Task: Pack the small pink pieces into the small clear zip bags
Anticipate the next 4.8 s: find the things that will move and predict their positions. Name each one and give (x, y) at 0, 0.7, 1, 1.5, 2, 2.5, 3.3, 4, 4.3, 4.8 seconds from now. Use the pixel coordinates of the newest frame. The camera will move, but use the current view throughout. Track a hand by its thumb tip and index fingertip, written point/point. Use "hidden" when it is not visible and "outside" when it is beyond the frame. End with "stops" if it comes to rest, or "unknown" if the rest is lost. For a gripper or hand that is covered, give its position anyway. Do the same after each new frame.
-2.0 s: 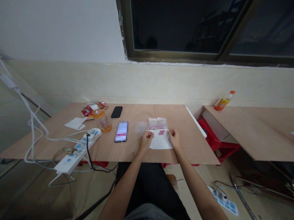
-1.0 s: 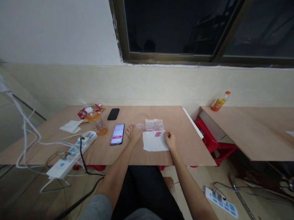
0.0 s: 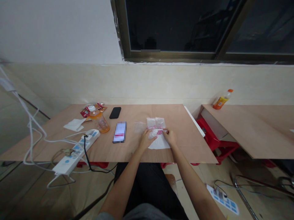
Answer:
right hand: (163, 131)/(163, 130) (163, 131)/(163, 131) (159, 133)/(157, 133) (162, 131)/(161, 129) (163, 132)/(161, 129) (163, 132)/(162, 130) (162, 130)/(161, 129) (162, 131)/(162, 130) stops

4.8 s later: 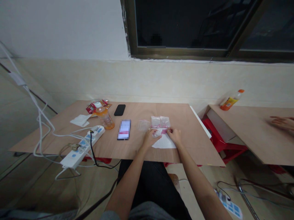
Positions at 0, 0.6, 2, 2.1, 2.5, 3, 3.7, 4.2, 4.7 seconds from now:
right hand: (167, 130)/(167, 132) (161, 131)/(161, 133) (167, 133)/(167, 133) (167, 133)/(167, 133) (164, 132)/(163, 133) (168, 131)/(167, 130) (175, 139)/(175, 139) (166, 133)/(166, 134) unknown

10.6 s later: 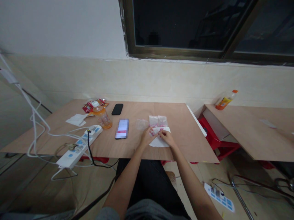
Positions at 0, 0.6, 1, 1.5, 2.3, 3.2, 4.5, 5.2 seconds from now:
small clear zip bag: (155, 131) (156, 131) (157, 132) (157, 132) (158, 132) (159, 131) (162, 124) (163, 122)
left hand: (156, 135)/(155, 128) (154, 128)/(153, 126) (156, 128)/(156, 129) (158, 130)/(157, 128) (158, 130)/(160, 131) (157, 129)/(158, 130) (147, 131)/(149, 133) (145, 123)/(139, 122)
right hand: (159, 132)/(159, 136) (160, 128)/(159, 126) (163, 127)/(161, 125) (162, 128)/(159, 125) (161, 131)/(157, 126) (160, 133)/(160, 132) (165, 123)/(166, 121) (170, 129)/(170, 130)

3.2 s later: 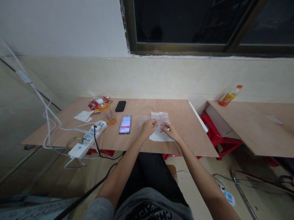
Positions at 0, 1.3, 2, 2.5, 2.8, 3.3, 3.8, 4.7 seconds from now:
small clear zip bag: (159, 126) (163, 120) stops
small clear zip bag: hidden (143, 120) (144, 119) (141, 122) (143, 127) (145, 126) (153, 126) (155, 127)
left hand: (158, 124)/(159, 125) (148, 126)/(150, 128) (147, 119)/(141, 118) (144, 125)/(138, 123) (145, 130)/(142, 125) (149, 130)/(143, 126) (156, 129)/(153, 123) (161, 132)/(159, 129)
right hand: (161, 128)/(160, 127) (166, 118)/(167, 117) (171, 124)/(170, 126) (171, 125)/(170, 127) (171, 125)/(170, 127) (171, 125)/(170, 127) (167, 126)/(166, 124) (167, 126)/(166, 126)

